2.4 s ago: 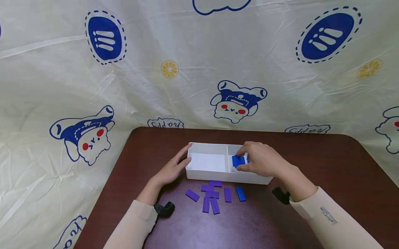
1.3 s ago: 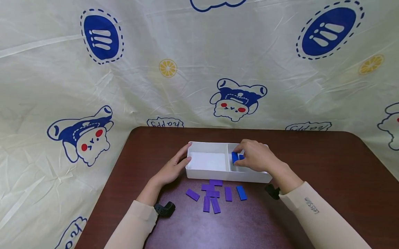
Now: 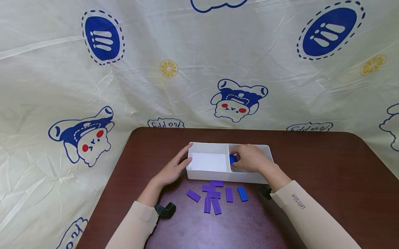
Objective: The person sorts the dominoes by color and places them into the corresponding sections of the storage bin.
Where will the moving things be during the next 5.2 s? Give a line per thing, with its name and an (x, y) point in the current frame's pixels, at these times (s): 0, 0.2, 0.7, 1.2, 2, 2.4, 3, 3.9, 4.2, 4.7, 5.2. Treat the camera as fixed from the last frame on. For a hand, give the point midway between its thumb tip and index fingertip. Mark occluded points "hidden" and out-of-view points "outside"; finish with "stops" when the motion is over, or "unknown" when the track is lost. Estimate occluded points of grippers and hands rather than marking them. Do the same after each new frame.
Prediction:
right hand: (237, 161) (237, 160) (236, 160) (235, 159) (235, 159) (237, 159) (242, 159) (251, 161) (253, 164) (254, 171) (252, 179)

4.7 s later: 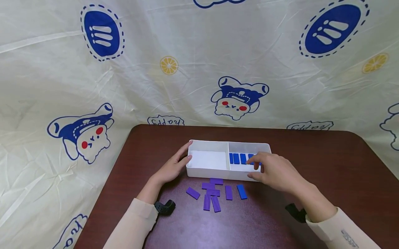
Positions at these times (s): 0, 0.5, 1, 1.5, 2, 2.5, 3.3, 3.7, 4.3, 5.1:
blue domino: (242, 192) (242, 192) (242, 192) (242, 192) (241, 191) (242, 192) (242, 191) (242, 187) (243, 182) (243, 175)
right hand: (254, 169) (252, 177) (248, 185) (246, 189) (245, 190) (246, 190) (247, 190) (247, 187) (247, 182) (248, 175)

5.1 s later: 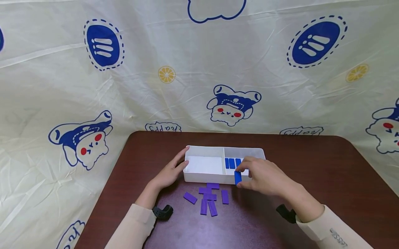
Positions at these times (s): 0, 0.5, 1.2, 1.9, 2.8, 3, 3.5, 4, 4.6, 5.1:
blue domino: (238, 178) (236, 171) (233, 165) (232, 165) (230, 168) (230, 169) stops
right hand: (243, 178) (242, 172) (239, 165) (237, 165) (236, 169) stops

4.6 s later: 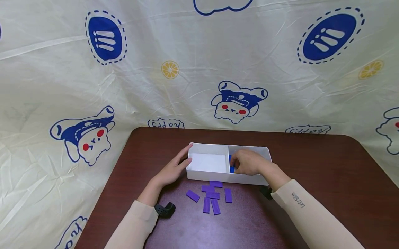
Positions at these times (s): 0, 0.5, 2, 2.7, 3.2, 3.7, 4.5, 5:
right hand: (239, 170) (239, 169) (246, 166) (246, 173) (244, 180) (238, 188) (234, 194) (233, 194)

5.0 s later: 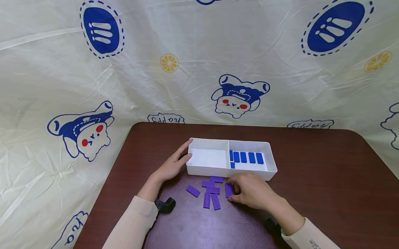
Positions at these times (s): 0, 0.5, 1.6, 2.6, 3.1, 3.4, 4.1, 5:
purple domino: (229, 190) (228, 190) (228, 190) (229, 175) (227, 165) (226, 159) (223, 150) (219, 151)
right hand: (234, 190) (233, 189) (234, 188) (235, 175) (233, 165) (232, 160) (229, 151) (225, 151)

